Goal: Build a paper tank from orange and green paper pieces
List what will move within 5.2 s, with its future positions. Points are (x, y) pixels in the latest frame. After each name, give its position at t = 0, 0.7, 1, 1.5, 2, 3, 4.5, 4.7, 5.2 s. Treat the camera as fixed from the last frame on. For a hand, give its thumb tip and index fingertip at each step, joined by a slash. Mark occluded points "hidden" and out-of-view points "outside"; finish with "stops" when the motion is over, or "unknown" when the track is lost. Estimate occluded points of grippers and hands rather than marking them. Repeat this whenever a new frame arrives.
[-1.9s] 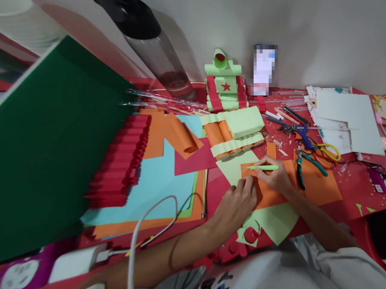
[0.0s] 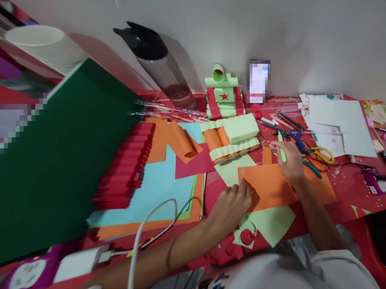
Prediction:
light green pen: (282, 148) (278, 148) (271, 162) (276, 160) (269, 163) (267, 152) stops
orange paper sheet: (268, 187) (269, 187) (271, 192) (272, 192) (272, 192) (266, 188) hidden hidden (271, 169)
blue glue gun: (296, 138) (296, 138) (296, 138) (296, 138) (296, 138) (296, 138) (306, 117) (299, 120) (298, 122)
left hand: (240, 193)/(245, 186) (246, 185)/(248, 180) (255, 167)/(255, 166) (249, 164)/(244, 164) (252, 167)/(243, 168) (241, 172)/(244, 165) unknown
right hand: (275, 149)/(268, 147) (269, 153)/(267, 151) (259, 168)/(255, 163) (270, 158)/(265, 159) (264, 165)/(259, 164) (278, 155)/(264, 147) (305, 127)/(307, 118) (298, 127)/(301, 118) (306, 152)/(307, 150)

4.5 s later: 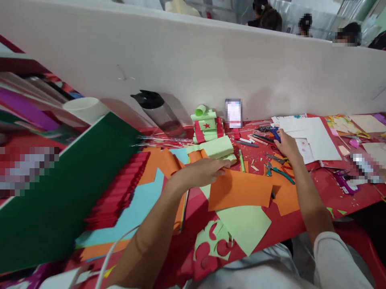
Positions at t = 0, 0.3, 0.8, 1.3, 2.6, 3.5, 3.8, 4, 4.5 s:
orange paper sheet: hidden hidden (236, 176) (234, 151) (224, 110) (234, 140) (238, 134) (239, 132) (241, 139)
scissors with red and yellow handles: (281, 161) (281, 161) (279, 159) (281, 160) (243, 150) (241, 157) (243, 154) (244, 153) (242, 156)
right hand: (276, 141)/(276, 133) (271, 141)/(273, 134) (280, 162)/(281, 160) (287, 166)/(283, 160) (262, 166)/(248, 159) (245, 167)/(238, 166) unknown

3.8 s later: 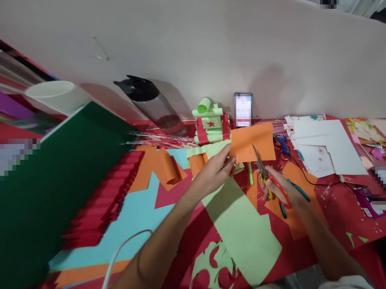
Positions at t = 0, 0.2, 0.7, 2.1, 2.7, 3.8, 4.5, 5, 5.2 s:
orange paper sheet: (252, 143) (255, 140) (256, 149) (253, 148) (253, 148) (228, 145) (223, 150) stops
left hand: (238, 159)/(237, 159) (241, 155)/(235, 153) (248, 158)/(240, 162) (247, 158)/(241, 158) (248, 157)/(241, 158) (253, 162)/(248, 168) (253, 164)/(247, 171) stops

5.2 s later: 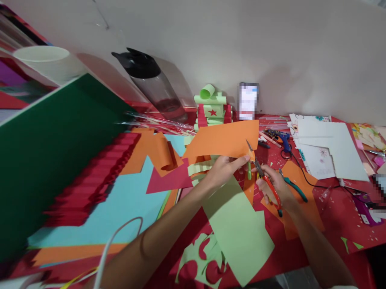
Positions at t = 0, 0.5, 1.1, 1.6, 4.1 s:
orange paper sheet: (224, 139) (225, 138) (239, 134) (252, 139) (251, 141)
left hand: (253, 157)/(245, 165) (252, 155)/(243, 165) (249, 151)/(240, 143) (244, 146)/(240, 130) (243, 147)/(242, 136)

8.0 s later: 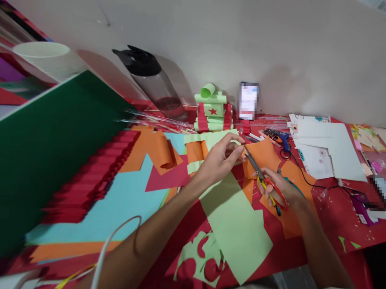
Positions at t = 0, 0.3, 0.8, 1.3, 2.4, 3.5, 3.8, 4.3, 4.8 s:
orange paper sheet: (261, 159) (262, 158) (261, 158) (262, 157) (260, 156) (257, 143) (258, 142) (260, 146) (248, 140)
left hand: (248, 147)/(243, 145) (247, 147)/(244, 145) (248, 146)/(244, 146) (246, 148)/(245, 144) (245, 145)/(244, 143) (248, 148)/(241, 145) (252, 149)/(242, 147) (251, 148)/(240, 150) (252, 151)/(241, 157)
right hand: (259, 188)/(252, 178) (258, 189)/(251, 177) (258, 186)/(251, 177) (256, 185)/(251, 176) (250, 185)/(250, 176) (257, 185)/(251, 172) (261, 187)/(250, 173) (255, 186)/(251, 175) (264, 186)/(251, 174)

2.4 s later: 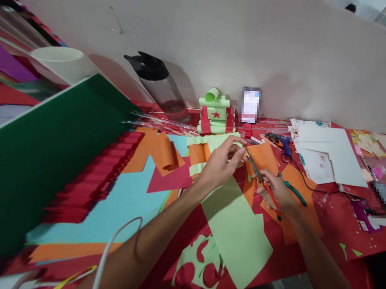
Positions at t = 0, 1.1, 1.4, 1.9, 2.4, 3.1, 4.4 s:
orange paper sheet: (262, 160) (259, 147) (261, 146) (262, 150) (250, 143) stops
left hand: (248, 149)/(246, 146) (250, 151)/(244, 149) (254, 153)/(244, 150) (253, 152)/(243, 153) (254, 155)/(243, 160) (252, 154)/(241, 162) (251, 155)/(240, 162)
right hand: (252, 189)/(251, 179) (259, 188)/(252, 176) (263, 190)/(252, 177) (256, 190)/(252, 178) (265, 189)/(253, 177) (263, 193)/(251, 179) (255, 189)/(252, 180)

